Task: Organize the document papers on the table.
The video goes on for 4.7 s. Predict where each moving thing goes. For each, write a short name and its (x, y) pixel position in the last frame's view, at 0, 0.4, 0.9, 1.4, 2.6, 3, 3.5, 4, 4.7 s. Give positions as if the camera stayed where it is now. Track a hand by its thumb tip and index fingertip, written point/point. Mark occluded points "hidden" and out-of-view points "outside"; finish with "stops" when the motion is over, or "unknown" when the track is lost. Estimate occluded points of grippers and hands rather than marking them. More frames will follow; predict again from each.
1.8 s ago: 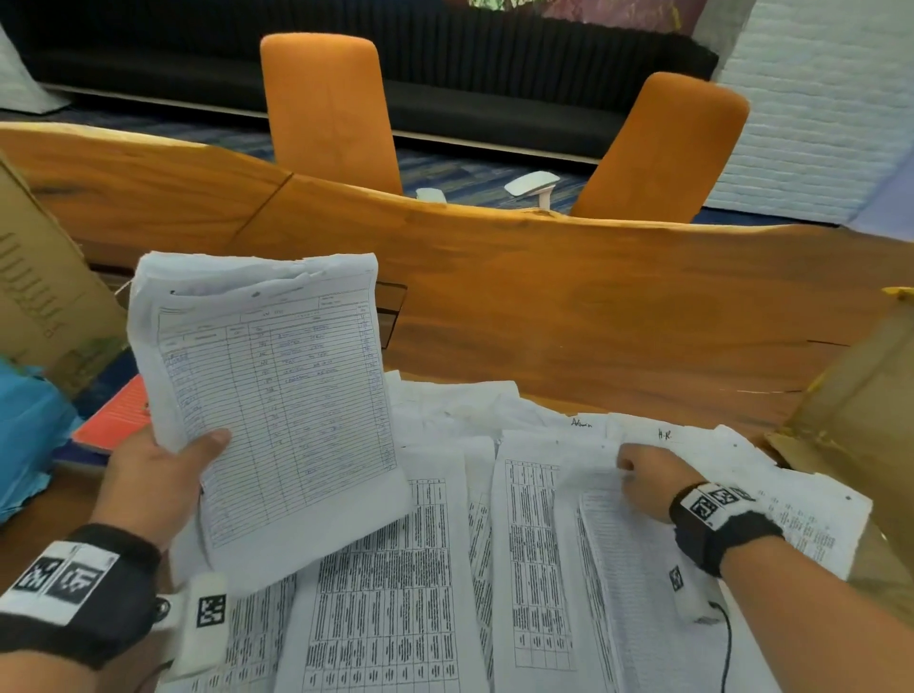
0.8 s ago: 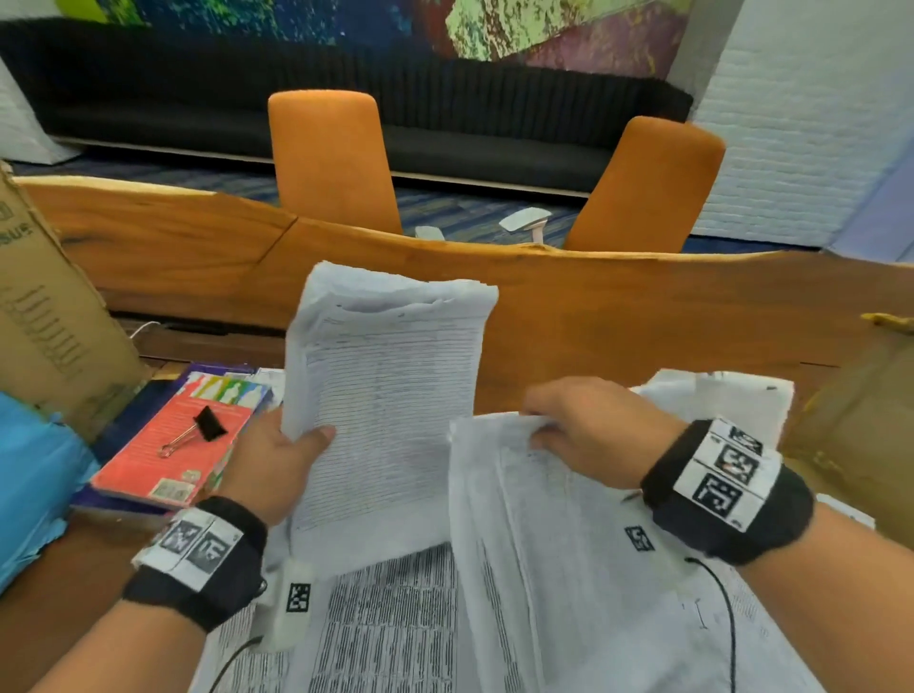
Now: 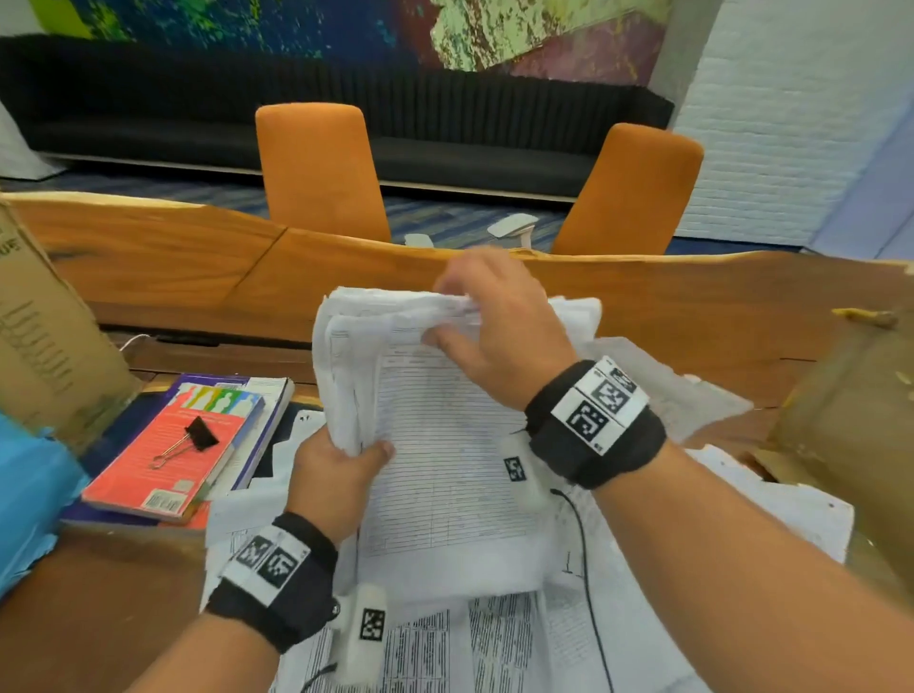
thick stack of printed papers: (443, 436) (419, 476) (382, 511) (367, 558) (395, 577) (407, 508) (442, 435) (474, 406) (436, 563)
printed table sheet marked I.T: hidden hidden (552, 525) (552, 507) (400, 584) hidden hidden hidden hidden
left hand: (389, 439)/(385, 425) (346, 468)/(352, 443) (310, 503)/(317, 489) (289, 567)/(291, 553) (345, 558)/(335, 551) (375, 500)/(367, 493) (380, 452)/(380, 426) (367, 464)/(372, 467) (339, 543)/(350, 531)
right hand: (430, 328)/(440, 294) (488, 420)/(486, 408) (561, 509)/(623, 514) (601, 446)/(592, 441) (459, 531)/(496, 515) (484, 452)/(452, 482) (490, 444)/(492, 414) (544, 393)/(547, 385) (524, 535)/(529, 526)

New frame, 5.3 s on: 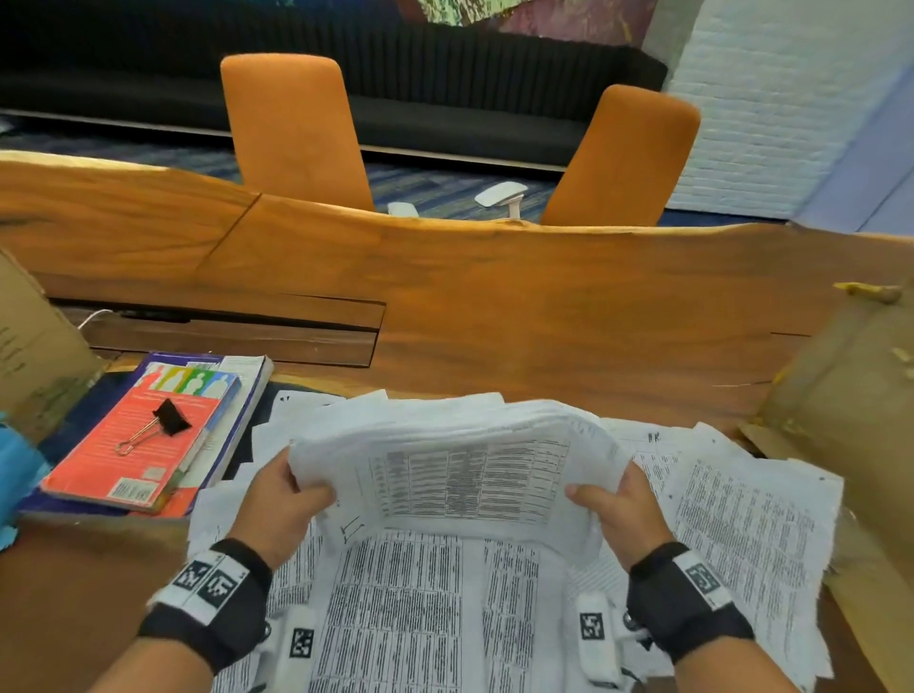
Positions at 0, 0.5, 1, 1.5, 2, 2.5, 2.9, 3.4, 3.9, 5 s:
thick stack of printed papers: (460, 472) (431, 470) (434, 409) (446, 371) (445, 356) (435, 415) (449, 408) (464, 399) (433, 419) (421, 448)
left hand: (338, 498)/(340, 460) (331, 494)/(357, 469) (288, 453)/(273, 427) (401, 424)/(389, 368) (359, 371)/(344, 327) (350, 423)/(349, 400) (407, 442)/(394, 418) (385, 453)/(387, 437) (343, 431)/(335, 408) (329, 484)/(333, 455)
right hand: (564, 491)/(570, 452) (509, 492)/(511, 393) (507, 404)/(523, 405) (489, 412)/(504, 384) (524, 370)/(558, 317) (507, 415)/(502, 393) (490, 429)/(492, 416) (521, 424)/(524, 402) (548, 423)/(548, 393) (472, 430)/(453, 352)

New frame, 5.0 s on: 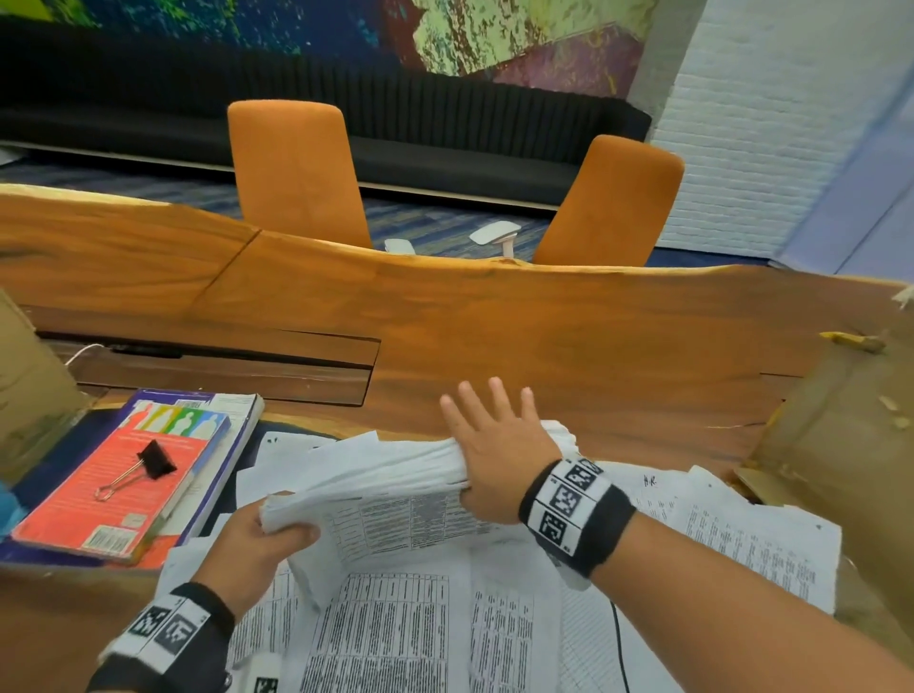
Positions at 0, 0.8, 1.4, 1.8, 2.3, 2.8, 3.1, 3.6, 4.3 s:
thick stack of printed papers: (414, 497) (347, 539) (87, 533) (108, 518) (139, 513) (149, 518) (177, 510) (208, 516) (366, 506)
printed table sheets marked I.T: (383, 629) (372, 639) (366, 645) (342, 665) (447, 674) (487, 652) (584, 625) (553, 629) (398, 538)
left hand: (317, 538)/(323, 503) (290, 559)/(307, 547) (25, 562)/(31, 562) (34, 560)/(54, 550) (77, 549)/(89, 530) (86, 545)/(97, 523) (121, 541)/(131, 518) (158, 548)/(173, 525) (328, 522)/(341, 513)
right hand: (466, 479)/(448, 397) (417, 550)/(409, 555) (375, 594)/(383, 527) (353, 567)/(354, 574) (464, 573)/(472, 537) (501, 531)/(496, 512) (538, 510)/(533, 505) (491, 532)/(471, 515) (430, 397)/(431, 390)

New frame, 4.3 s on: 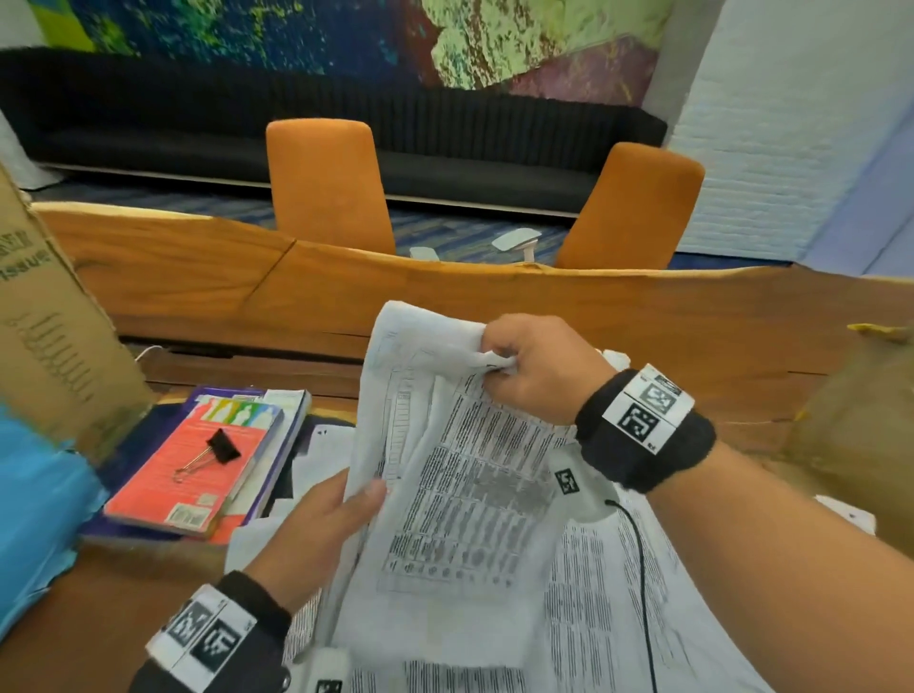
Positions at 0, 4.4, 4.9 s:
thick stack of printed papers: (436, 472) hidden (199, 450)
printed table sheets marked IT: hidden (481, 640) (502, 606)
right hand: (488, 377)/(489, 371) (559, 591)/(564, 574) (475, 522)/(471, 513)

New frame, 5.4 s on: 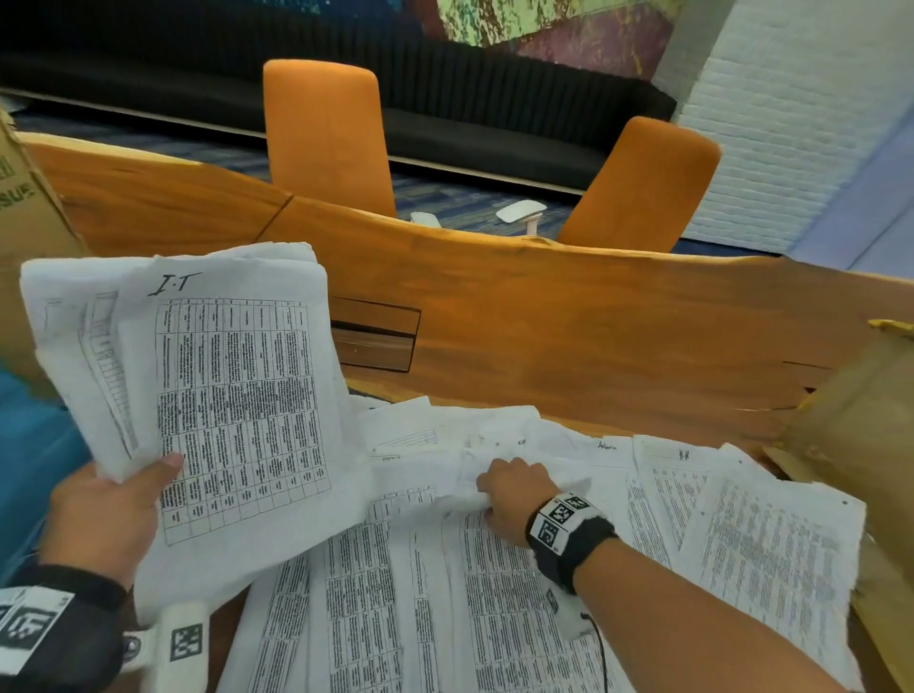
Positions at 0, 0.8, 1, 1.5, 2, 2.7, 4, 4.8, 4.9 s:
thick stack of printed papers: (221, 412) (493, 456) (519, 476) (493, 468) (499, 443) (463, 474) (462, 448) (486, 453) (484, 454)
printed table sheets marked IT: (517, 600) (541, 476) (543, 486) hidden hidden hidden hidden hidden hidden
left hand: (171, 454)/(162, 454) (433, 481)/(431, 464) (482, 469)/(457, 426) (413, 439)/(421, 422) (450, 457)/(454, 438) (361, 474)/(365, 449) (363, 468)/(333, 429) (443, 479)/(445, 446) (440, 455)/(434, 439)
right hand: (493, 510)/(485, 503) (568, 364)/(582, 364) (569, 380)/(587, 382) (573, 433)/(585, 406) (542, 429)/(546, 416) (587, 502)/(582, 476) (521, 415)/(512, 424) (547, 451)/(551, 422) (546, 447)/(547, 423)

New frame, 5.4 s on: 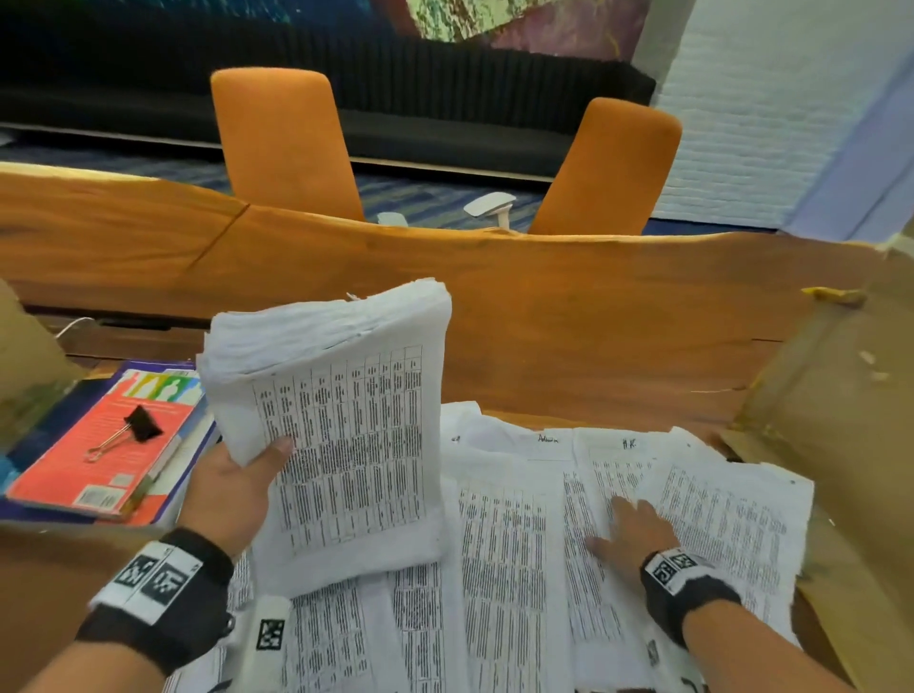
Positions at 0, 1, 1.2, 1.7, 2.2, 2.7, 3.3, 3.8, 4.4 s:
thick stack of printed papers: (340, 436) (228, 434) (217, 432) (163, 433) (42, 437) (23, 432) outside (194, 368) (332, 497)
hole-punched printed sheet: (728, 540) (457, 641) (497, 615) (461, 617) (421, 602) (165, 577) (244, 599) outside (128, 601)
printed sheet marked HR: (617, 483) (418, 545) (425, 543) (397, 540) (384, 528) (212, 554) hidden hidden hidden
left hand: (285, 436)/(286, 416) (189, 449)/(192, 436) (176, 449)/(180, 430) (115, 453)/(126, 434) outside outside outside (137, 406)/(138, 392) (310, 487)/(296, 466)
right hand: (585, 537)/(612, 508) (437, 522)/(468, 510) (504, 519)/(534, 483) (490, 493)/(480, 489) (471, 487)/(465, 493) (339, 442)/(335, 453) (337, 500)/(327, 493) (331, 415)/(338, 406) (370, 376)/(385, 377)

